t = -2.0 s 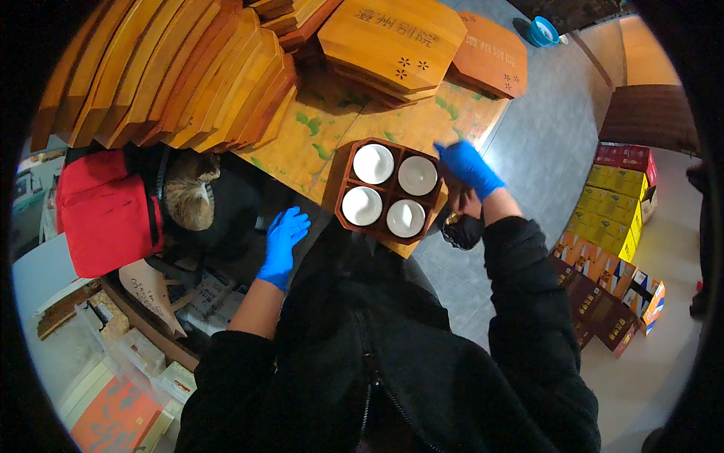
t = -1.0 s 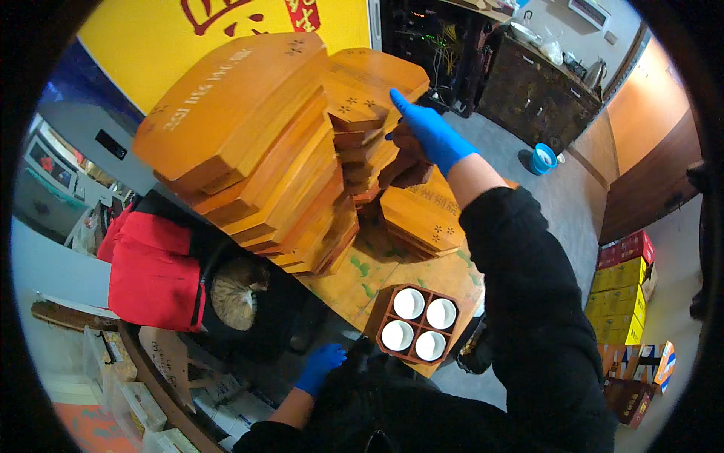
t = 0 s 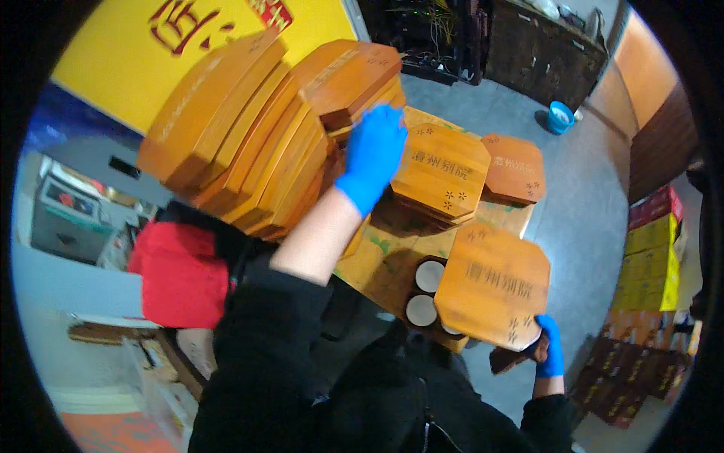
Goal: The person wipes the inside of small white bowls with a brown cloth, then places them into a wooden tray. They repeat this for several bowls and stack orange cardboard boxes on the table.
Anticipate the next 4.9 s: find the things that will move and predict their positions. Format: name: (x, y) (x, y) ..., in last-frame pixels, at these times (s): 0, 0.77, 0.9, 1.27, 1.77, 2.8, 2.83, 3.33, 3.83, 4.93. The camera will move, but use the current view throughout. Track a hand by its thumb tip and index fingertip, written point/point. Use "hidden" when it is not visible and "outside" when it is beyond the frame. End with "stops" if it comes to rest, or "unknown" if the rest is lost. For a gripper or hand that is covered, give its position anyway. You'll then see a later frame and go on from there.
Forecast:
brown cloth: (511, 356) (495, 367) (491, 363) (485, 362) (491, 361) (505, 360) (506, 356) (424, 105) (432, 105) (507, 211)
orange octagonal wooden lid: (493, 285) (460, 314) (457, 310) (450, 312) (441, 302) (461, 291) (465, 284) (379, 31) (351, 49) hidden
reddish octagonal wooden lid: (345, 75) (353, 53) (351, 60) (352, 69) (348, 78) (348, 78) (348, 78) (348, 78) hidden hidden
light orange octagonal wooden lid: (441, 168) (441, 168) (441, 168) (441, 168) (441, 168) (441, 168) (441, 168) (441, 168) (441, 168) (501, 146)
left hand: (403, 129)/(398, 114) (353, 70)/(342, 45) (357, 80)/(348, 53) (371, 89)/(361, 62) (406, 297)/(396, 284) (414, 297)/(421, 289) (401, 294)/(410, 286) (281, 316)/(295, 302) (296, 327)/(304, 314) (428, 202)/(419, 206)
right hand: (540, 316)/(527, 305) (488, 342)/(481, 332) (485, 339)/(478, 329) (477, 340)/(470, 328) (470, 326)/(477, 329) (498, 329)/(494, 313) (505, 320)/(500, 303) (423, 39)/(419, 53) (379, 64)/(397, 83) (533, 179)/(520, 180)

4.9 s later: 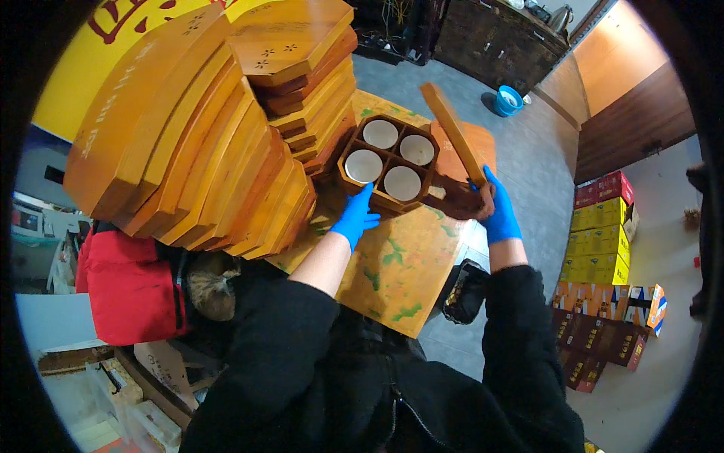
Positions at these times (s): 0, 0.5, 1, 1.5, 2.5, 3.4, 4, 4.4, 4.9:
brown cloth: (459, 199) (457, 321) (443, 312) (409, 271) (430, 330) (518, 353) (527, 311) (523, 308) (520, 306)
light orange octagonal wooden lid: (455, 134) (458, 258) (425, 258) stops
light wooden tray with bowls: (389, 161) (383, 167) (350, 277) (343, 271) (348, 265) stops
small white bowl: (416, 149) (414, 156) (385, 273) (369, 262) (422, 294) (528, 357) (538, 302) (525, 298) (510, 293)
left hand: (375, 191)/(365, 194) (378, 211)/(369, 198) (332, 310)/(329, 303) (334, 311)/(329, 303) (402, 265)/(421, 265) (523, 337)/(525, 334) (532, 292)/(530, 298) (517, 292)/(507, 288) (516, 273)/(505, 274)
right hand: (488, 168)/(472, 168) (478, 293)/(472, 290) (444, 284)/(447, 280) (391, 293)/(385, 283) (436, 316)/(431, 303) (530, 350)/(522, 333) (527, 308)/(532, 300) (501, 307)/(504, 302) (523, 305)/(525, 302)

